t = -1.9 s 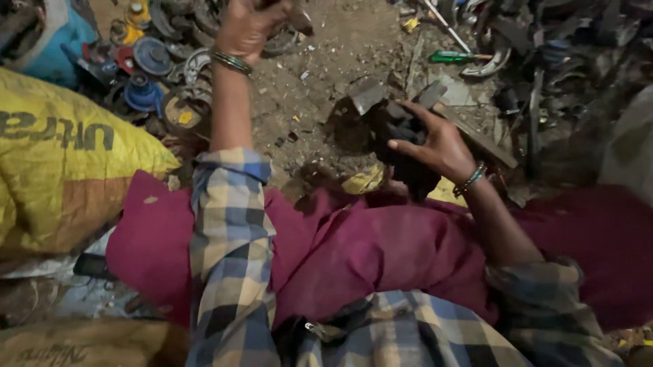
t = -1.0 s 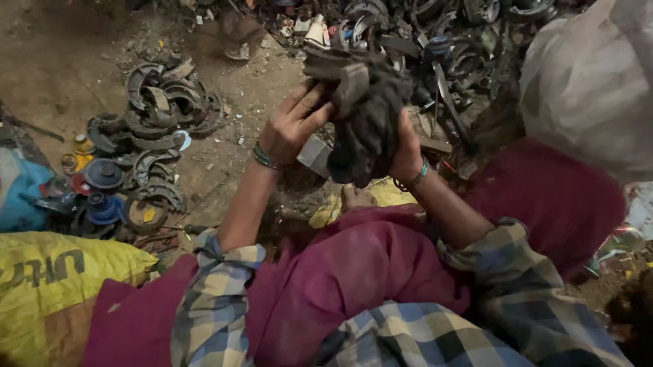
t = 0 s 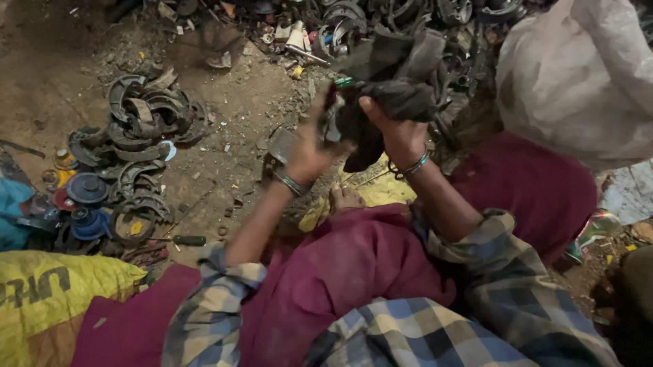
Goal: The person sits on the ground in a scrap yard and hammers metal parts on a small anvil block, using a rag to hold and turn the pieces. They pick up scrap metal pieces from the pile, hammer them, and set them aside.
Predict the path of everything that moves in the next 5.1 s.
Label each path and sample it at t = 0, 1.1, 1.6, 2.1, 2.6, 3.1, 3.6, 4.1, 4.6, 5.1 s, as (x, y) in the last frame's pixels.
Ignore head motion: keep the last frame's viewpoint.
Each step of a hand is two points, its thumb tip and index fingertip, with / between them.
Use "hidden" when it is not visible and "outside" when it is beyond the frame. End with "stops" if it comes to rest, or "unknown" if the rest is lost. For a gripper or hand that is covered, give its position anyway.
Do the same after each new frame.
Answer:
hammer with wooden handle: (401, 140) (401, 140) (353, 139) (357, 132) (349, 135) (312, 132) (290, 163) (341, 73) (320, 80) (309, 125)
left hand: (354, 146)/(331, 95) (302, 177)/(285, 148) (284, 181)/(263, 159) (292, 172)/(268, 155) (292, 174)/(269, 157) (282, 165)/(273, 158) (278, 159)/(276, 156) (277, 158)/(273, 157) (279, 156)/(275, 155) (279, 154)/(277, 152)
right hand: (358, 108)/(368, 100) (309, 200)/(308, 163) (348, 153)/(343, 134) (375, 136)/(391, 118) (361, 138)/(374, 120) (330, 143)/(338, 140) (319, 166)/(326, 148) (333, 123)/(342, 87) (340, 110)/(343, 99) (333, 141)/(342, 134)

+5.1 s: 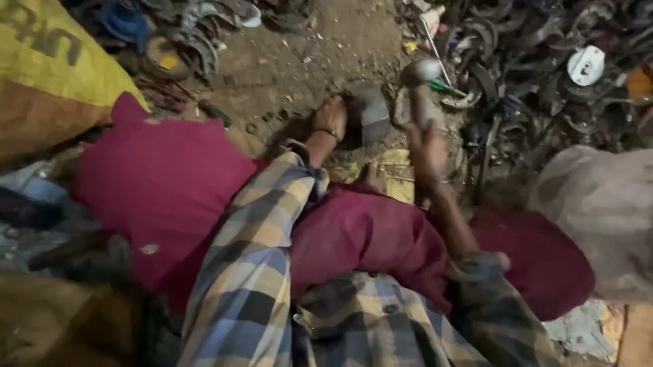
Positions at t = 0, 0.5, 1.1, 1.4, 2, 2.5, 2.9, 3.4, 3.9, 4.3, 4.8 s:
hammer with wooden handle: (421, 100) (410, 106) (523, 71) (437, 88) (428, 98) (472, 76) (567, 58) (441, 94) (414, 102) (568, 66) (456, 70)
right hand: (407, 128)/(415, 129) (408, 115)/(426, 106) (463, 89)/(481, 77) (421, 116)/(428, 120) (417, 119)/(423, 127) (443, 88)/(444, 91) (551, 79)/(534, 74) (430, 121)/(434, 122) (412, 111)/(428, 102) (561, 66)/(564, 54) (444, 105)/(445, 115)

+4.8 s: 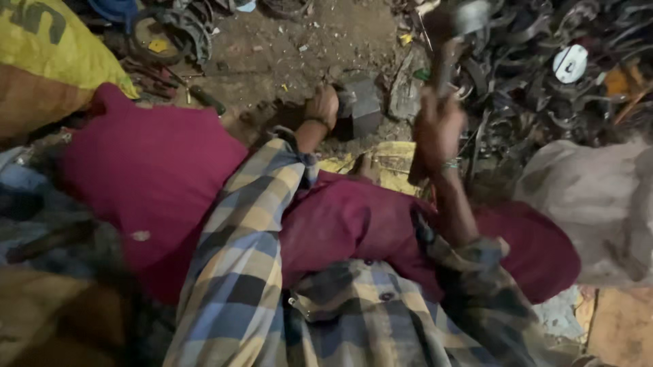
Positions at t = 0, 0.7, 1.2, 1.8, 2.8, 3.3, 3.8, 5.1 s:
hammer with wooden handle: (445, 61) (434, 67) (377, 105) (462, 59) (490, 51) (381, 109) (543, 76) (415, 120)
dark round metal part with rag: (344, 102) (344, 102) (339, 104) (343, 102) (342, 102) (335, 103) (340, 103) (323, 107)
left hand: (329, 96)/(327, 93) (330, 103)/(328, 93) (333, 113)/(331, 100) (329, 95)/(326, 90) (333, 96)/(330, 90) (327, 92)/(323, 89) (327, 90)/(325, 88) (320, 111)/(330, 86)
right hand: (433, 96)/(433, 107) (422, 100)/(426, 104) (381, 111)/(397, 109) (422, 81)/(435, 81) (461, 87)/(456, 95) (382, 117)/(398, 115) (534, 35)/(532, 50) (399, 124)/(397, 135)

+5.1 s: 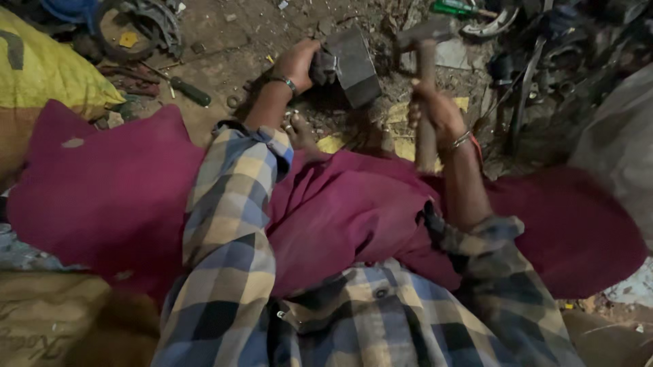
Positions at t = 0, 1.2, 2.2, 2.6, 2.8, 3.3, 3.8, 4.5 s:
hammer with wooden handle: (425, 73) (452, 78) (447, 89) (448, 83) (449, 87) (421, 52) (442, 17) outside
small steel anvil block: (353, 67) (370, 33) (361, 69) stops
dark round metal part with rag: (322, 67) (343, 38) (335, 55) (333, 59) (332, 58) (343, 57) stops
left hand: (319, 72)/(326, 39) (338, 45)/(338, 18) (319, 67)/(322, 31) (318, 72)/(321, 37) (318, 70)/(322, 35) (331, 63)/(331, 40) (332, 48)/(330, 35) (330, 59)/(328, 33)
right hand: (411, 78)/(411, 90) (332, 44)/(389, 7) (407, 109)/(444, 98) (416, 88)/(429, 92) (432, 65)/(424, 76) (394, 70)/(421, 48) (414, 46)/(448, 14) (474, 22)/outside

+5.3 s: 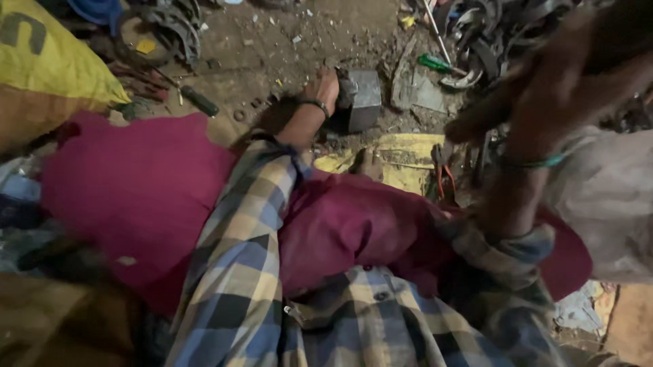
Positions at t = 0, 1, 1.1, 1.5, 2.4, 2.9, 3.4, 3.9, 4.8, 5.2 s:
hammer with wooden handle: (571, 61) (395, 101) (444, 71) (535, 52) (407, 102) (521, 59) (545, 61) (429, 92) (526, 57) (381, 94)
left hand: (329, 91)/(328, 70) (329, 81)/(328, 70) (333, 76)/(332, 65) (328, 85)/(329, 72) (331, 80)/(331, 70) (332, 79)/(332, 67) (329, 87)/(332, 66) (332, 82)/(334, 70) stops
right hand: (540, 45)/(586, 30) (385, 115)/(411, 81) (419, 97)/(441, 79) (460, 61)/(504, 18) (386, 111)/(408, 92) (455, 61)/(481, 46) (502, 63)/(558, 45) (400, 111)/(424, 99) (480, 94)/(503, 78) (399, 101)/(422, 75)

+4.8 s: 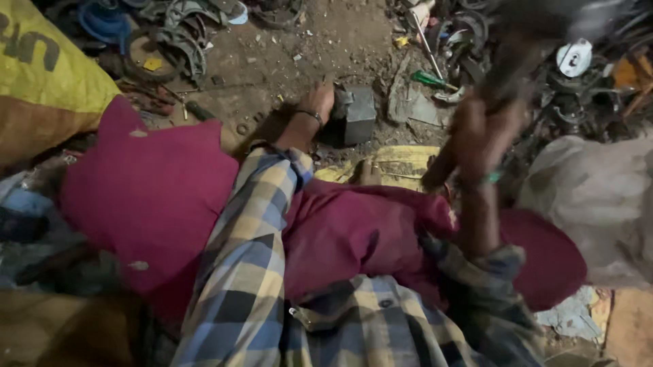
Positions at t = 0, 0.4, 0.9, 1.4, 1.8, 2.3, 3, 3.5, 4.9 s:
hammer with wooden handle: (510, 69) (376, 105) (563, 90) (418, 103) (523, 85) (538, 79) (540, 77) (413, 106) (422, 127)
dark round metal part with rag: (341, 103) (341, 104) (339, 107) (341, 103) (341, 109) (340, 108) (339, 106) (338, 107) (319, 109)
left hand: (328, 95)/(332, 80) (329, 95)/(332, 82) (324, 117)/(331, 95) (330, 118)/(338, 94) (328, 114)/(335, 93) (337, 107)/(338, 86) (328, 114)/(332, 89) (331, 115)/(335, 89) (322, 126)/(322, 86)
right hand: (470, 104)/(490, 89) (394, 112)/(415, 88) (527, 82)/(581, 63) (400, 123)/(417, 113) (441, 101)/(471, 80) (494, 97)/(516, 90) (500, 96)/(530, 72) (391, 127)/(415, 105) (362, 97)/(361, 69)

